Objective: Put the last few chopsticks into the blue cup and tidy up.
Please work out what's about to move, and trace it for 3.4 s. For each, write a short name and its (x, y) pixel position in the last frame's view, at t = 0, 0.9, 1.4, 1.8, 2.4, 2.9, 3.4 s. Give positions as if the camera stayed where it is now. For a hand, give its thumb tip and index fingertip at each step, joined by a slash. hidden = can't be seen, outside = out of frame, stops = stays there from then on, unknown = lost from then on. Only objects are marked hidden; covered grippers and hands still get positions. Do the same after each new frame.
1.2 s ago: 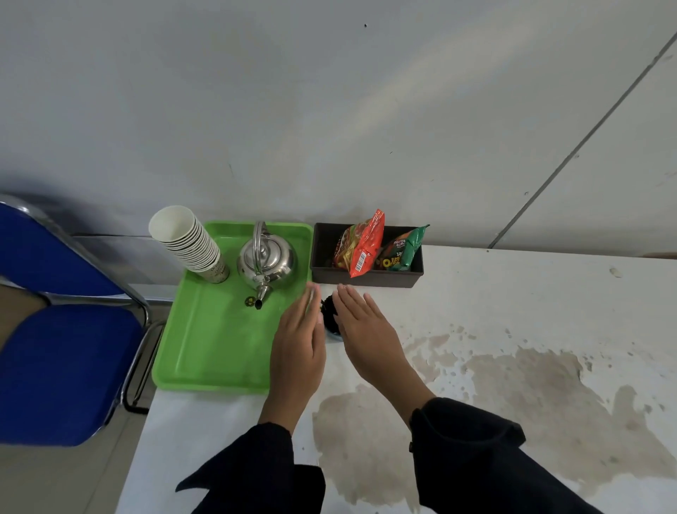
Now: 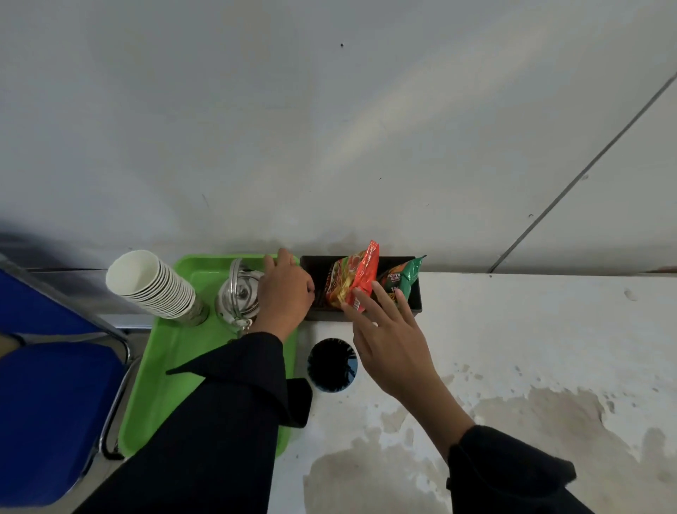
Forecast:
blue cup of black chopsticks: (332, 365) (332, 365) (332, 365) (332, 365) (332, 365) (332, 365) (322, 351)
black chopstick: hidden (321, 270) (290, 342) (312, 367) hidden hidden hidden
left hand: (313, 291)/(314, 289) (321, 279)/(310, 284) (301, 345)/(292, 342) (321, 369)/(318, 367) (320, 359)/(316, 323) (330, 375)/(314, 328) (345, 377)/(313, 339)
right hand: (358, 327)/(350, 304) (356, 324)/(346, 302) (358, 373)/(352, 347) (358, 380)/(355, 351) (369, 373)/(361, 339) (365, 366)/(366, 341) (348, 358)/(331, 353)

